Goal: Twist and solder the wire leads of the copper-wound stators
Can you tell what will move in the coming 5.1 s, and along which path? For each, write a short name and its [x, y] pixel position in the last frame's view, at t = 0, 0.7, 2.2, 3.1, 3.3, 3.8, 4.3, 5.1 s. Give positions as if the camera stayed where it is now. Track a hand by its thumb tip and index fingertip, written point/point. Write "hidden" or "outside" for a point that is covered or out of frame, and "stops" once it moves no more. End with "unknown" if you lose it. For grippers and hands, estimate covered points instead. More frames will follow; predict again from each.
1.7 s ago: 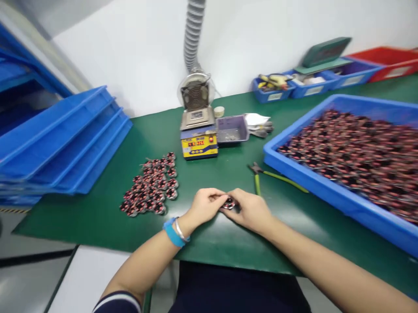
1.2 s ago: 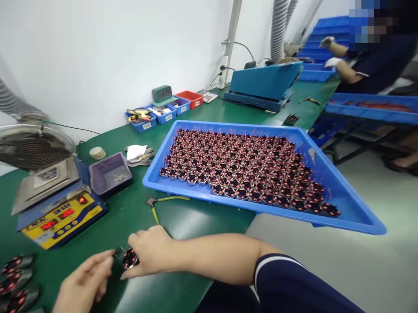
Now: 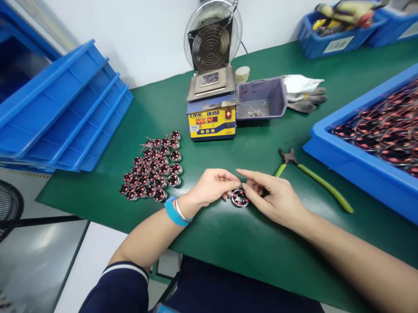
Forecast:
copper-wound stator: [240, 197] [237, 197] [238, 204] [240, 204] [241, 204] [240, 202] [241, 202] [238, 207]
left hand: [246, 183]/[239, 183] [247, 180]/[238, 181] [249, 192]/[242, 190] [248, 186]/[243, 186] [243, 185]/[242, 185] [247, 183]/[242, 185] [249, 182]/[243, 184] [253, 189]/[242, 190]
right hand: [246, 184]/[234, 173] [247, 186]/[238, 172] [247, 188]/[240, 183] [257, 180]/[257, 183] [254, 188]/[257, 193] [244, 180]/[244, 183] [252, 183]/[243, 179] [253, 184]/[251, 191]

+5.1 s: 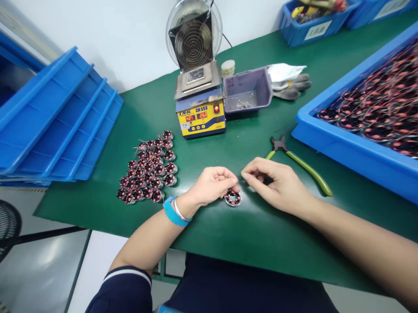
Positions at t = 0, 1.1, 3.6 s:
copper-wound stator: [233, 198] [232, 202] [233, 211]
left hand: [245, 179]/[236, 182] [242, 185]/[237, 187] [256, 196]/[237, 202]
right hand: [245, 175]/[244, 182] [245, 183]/[239, 185] [242, 190]/[243, 195]

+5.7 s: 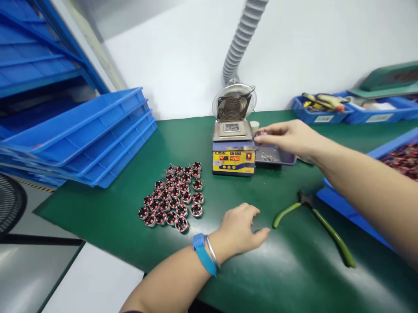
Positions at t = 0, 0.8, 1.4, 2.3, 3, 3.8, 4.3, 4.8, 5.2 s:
copper-wound stator: [259, 136] [236, 111] [237, 114] hidden outside hidden hidden hidden hidden
copper-wound stator: [197, 210] [197, 210] [197, 210] hidden hidden [228, 226] [240, 224] [243, 226] [244, 232]
left hand: [267, 230]/[260, 216] [268, 240]/[256, 224] [267, 241]/[256, 225] [231, 206]/[218, 189] [226, 220]/[224, 193] [236, 233]/[230, 212] [251, 229]/[241, 216] [252, 237]/[252, 215] [247, 243]/[253, 219]
right hand: [252, 139]/[255, 136] [227, 109]/[233, 110] [228, 110]/[233, 110] unknown

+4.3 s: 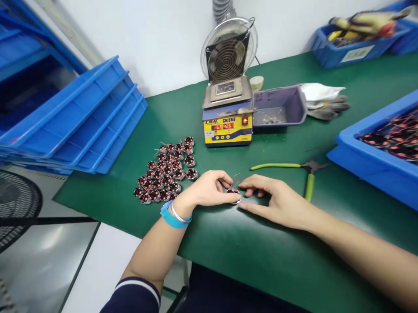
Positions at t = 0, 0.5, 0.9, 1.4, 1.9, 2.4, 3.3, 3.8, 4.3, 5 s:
copper-wound stator: [233, 195] [236, 196] [237, 202] [235, 205] [234, 204] [235, 206] [238, 211] [239, 209] stops
left hand: [241, 199]/[232, 188] [242, 207]/[244, 185] [236, 213]/[246, 189] [238, 192]/[235, 195] [229, 176]/[227, 179] [239, 191]/[237, 191] [243, 197]/[245, 193] [250, 197]/[246, 193] [245, 190]/[241, 189] [247, 186]/[244, 190]
right hand: [239, 202]/[236, 190] [232, 190]/[233, 195] [243, 178]/[251, 182] [231, 205]/[238, 181] [231, 206]/[239, 171] [239, 197]/[239, 172] [245, 198]/[240, 190] [248, 189]/[245, 188] [256, 189]/[255, 191] [248, 185]/[243, 186]

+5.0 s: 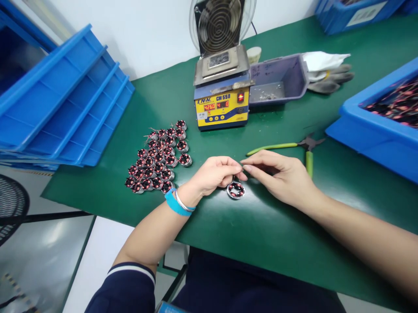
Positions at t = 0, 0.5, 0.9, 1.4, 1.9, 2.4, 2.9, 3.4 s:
left hand: [243, 167]/[240, 171] [247, 167]/[240, 172] [243, 167]/[240, 171] [243, 170]/[240, 174] [246, 171]/[240, 175] [250, 178]/[243, 181] stops
right hand: [244, 166]/[238, 168] [246, 167]/[238, 170] [250, 171]/[241, 172] [250, 172]/[246, 172] [249, 175]/[244, 175] [244, 175]/[249, 185] stops

